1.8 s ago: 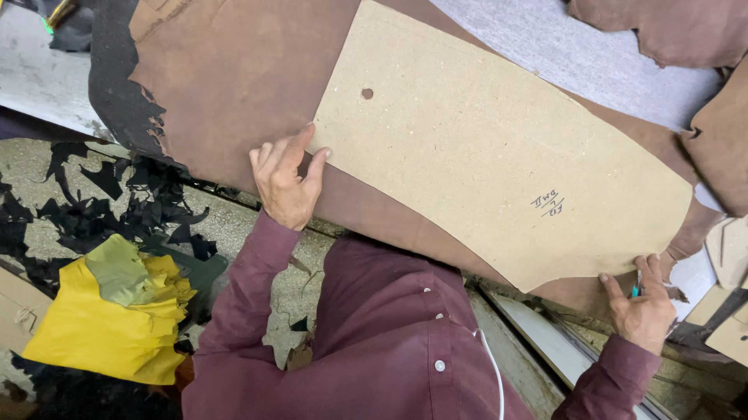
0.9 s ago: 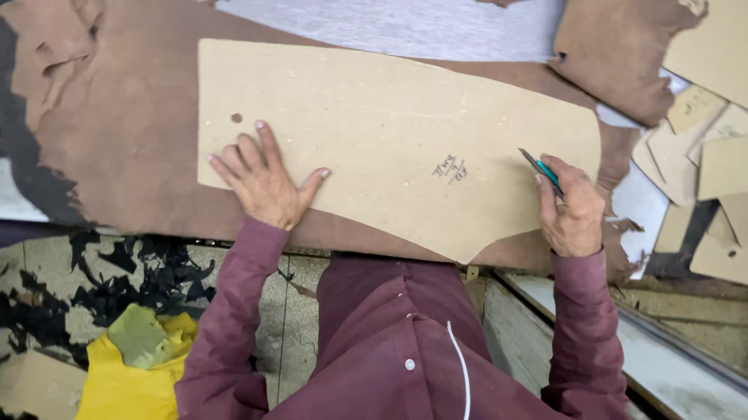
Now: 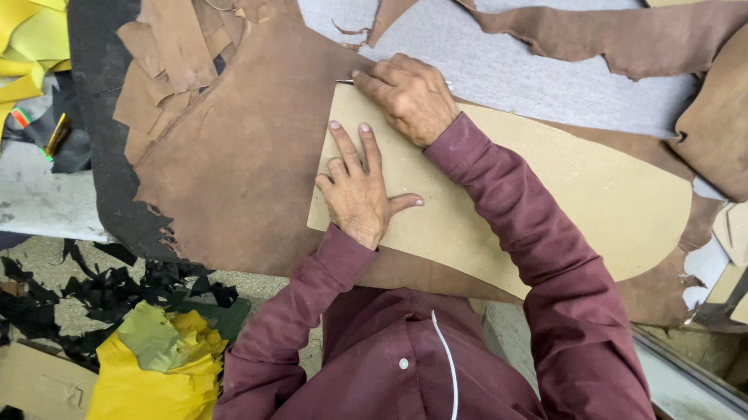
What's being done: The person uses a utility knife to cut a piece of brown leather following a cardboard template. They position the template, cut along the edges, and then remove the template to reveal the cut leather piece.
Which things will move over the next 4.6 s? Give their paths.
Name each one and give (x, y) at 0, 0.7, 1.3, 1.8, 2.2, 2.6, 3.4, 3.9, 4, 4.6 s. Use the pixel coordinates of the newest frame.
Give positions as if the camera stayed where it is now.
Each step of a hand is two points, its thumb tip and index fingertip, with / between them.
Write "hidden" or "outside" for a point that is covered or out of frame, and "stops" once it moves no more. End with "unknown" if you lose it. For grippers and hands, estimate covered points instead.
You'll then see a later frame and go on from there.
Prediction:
teal utility knife: (362, 81) (595, 154) (736, 222) (676, 241) (682, 265) (666, 329) (672, 338) (595, 279) (593, 276) (615, 275)
left hand: (424, 203)/(364, 130) (375, 208)/(339, 131) (338, 200)/(296, 133) (543, 261)/(551, 220) (568, 264)/(614, 212) (560, 259)/(606, 210) (586, 288)/(620, 232) (580, 294)/(584, 297) (579, 293)/(580, 297) (602, 300)/(604, 295)
right hand: (382, 96)/(363, 76) (576, 152)/(570, 134) (703, 215)/(704, 196) (668, 239)/(682, 233) (682, 261)/(696, 252) (681, 309)/(664, 306) (664, 327)/(652, 325) (632, 267)/(590, 252) (627, 264)/(586, 253) (622, 281)/(599, 263)

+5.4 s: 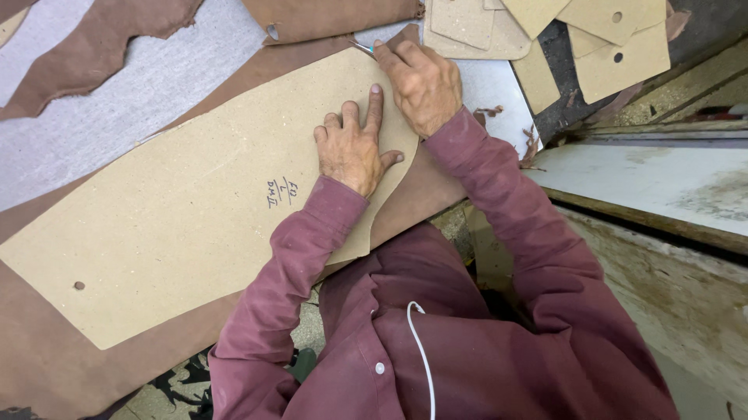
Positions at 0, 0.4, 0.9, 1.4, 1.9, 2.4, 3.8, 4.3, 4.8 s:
teal utility knife: (369, 51) (413, 94) (456, 145) (420, 106) (427, 150) (384, 231) (371, 261) (468, 276) (407, 212)
left hand: (400, 159)/(374, 88) (399, 157)/(377, 86) (408, 154)/(384, 78) (398, 169)/(381, 85) (400, 165)/(383, 81) (407, 155)/(382, 110) (396, 150)/(361, 124) (344, 229)/(335, 185) (266, 280)/(215, 256)
right hand: (396, 68)/(379, 42) (432, 118)/(423, 92) (451, 144)/(456, 127) (428, 122)/(431, 104) (425, 168)/(434, 149) (378, 230)/(392, 215) (370, 277)/(375, 266) (466, 278)/(483, 261) (408, 222)/(410, 206)

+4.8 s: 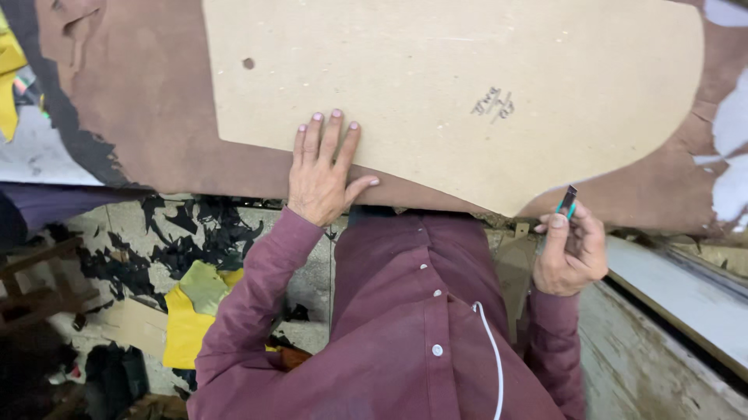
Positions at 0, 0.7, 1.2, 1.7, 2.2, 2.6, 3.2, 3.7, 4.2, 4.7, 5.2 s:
teal utility knife: (567, 207) (252, 149) (282, 160) (482, 219) (546, 243) (465, 278) (416, 199) (358, 188) (305, 179) (251, 169) (353, 221)
left hand: (374, 179)/(350, 126) (272, 102)/(324, 67) (250, 122)/(307, 81) (222, 129)/(270, 83) (193, 125)/(237, 78) (216, 124)/(259, 82) (247, 89)/(294, 75) (341, 10)/(377, 15) (330, 33)/(364, 23) unknown
right hand: (561, 215)/(574, 202) (271, 168)/(244, 141) (280, 177)/(268, 146) (471, 223)/(471, 206) (525, 238)/(527, 224) (470, 275)/(480, 275) (410, 199)/(419, 183) (246, 45)/(250, 26) (266, 80)/(268, 54) (251, 195)/(251, 168) (341, 219)/(369, 208)

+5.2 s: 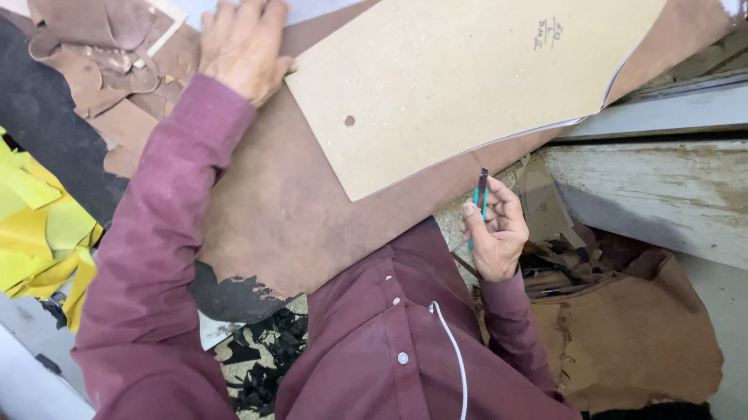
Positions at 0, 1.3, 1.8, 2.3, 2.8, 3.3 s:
teal utility knife: (480, 201) (505, 47) (333, 50) (507, 101) (509, 124) (509, 120)
right hand: (469, 207)/(486, 182) (499, 55)/(497, 22) (360, 50)/(342, 34) (489, 105)/(492, 83) (495, 127)/(497, 110) (498, 125)/(499, 104)

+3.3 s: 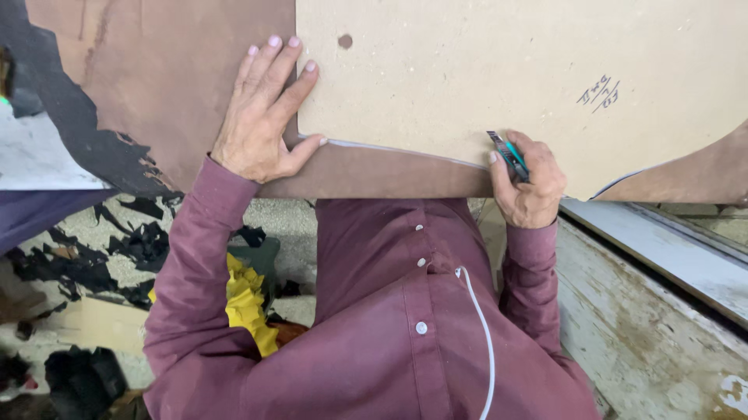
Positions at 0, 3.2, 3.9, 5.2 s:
teal utility knife: (510, 156) outside (733, 157) (509, 279)
large brown leather piece: (187, 82) (187, 82) (272, 8) (190, 111)
left hand: (320, 139)/(314, 66) outside (519, 112)/(556, 15) (543, 176)/(571, 117)
right hand: (497, 153)/(512, 134) outside (720, 142)/(719, 161) (517, 264)/(523, 263)

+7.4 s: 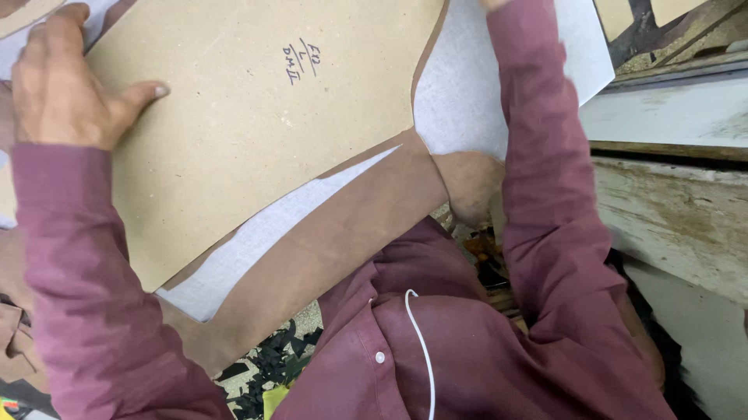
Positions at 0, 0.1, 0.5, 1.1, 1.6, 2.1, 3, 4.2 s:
tan cardboard template: (234, 111) (229, 114) (234, 115) (270, 87) outside outside (478, 24) (568, 6)
teal utility knife: hidden (500, 25) (467, 171) (474, 32) outside (571, 8) (529, 53) (583, 38)
large brown leather piece: (316, 251) (316, 251) (323, 240) (296, 259) (247, 151) (251, 165) (246, 186) (218, 177)
left hand: (152, 98)/(86, 39) (189, 145)/(139, 99) (164, 250)/(105, 250) (117, 259)/(81, 239) (145, 202)/(114, 218) (96, 234)/(1, 240) (393, 241)/(379, 218) (431, 206)/(392, 127)

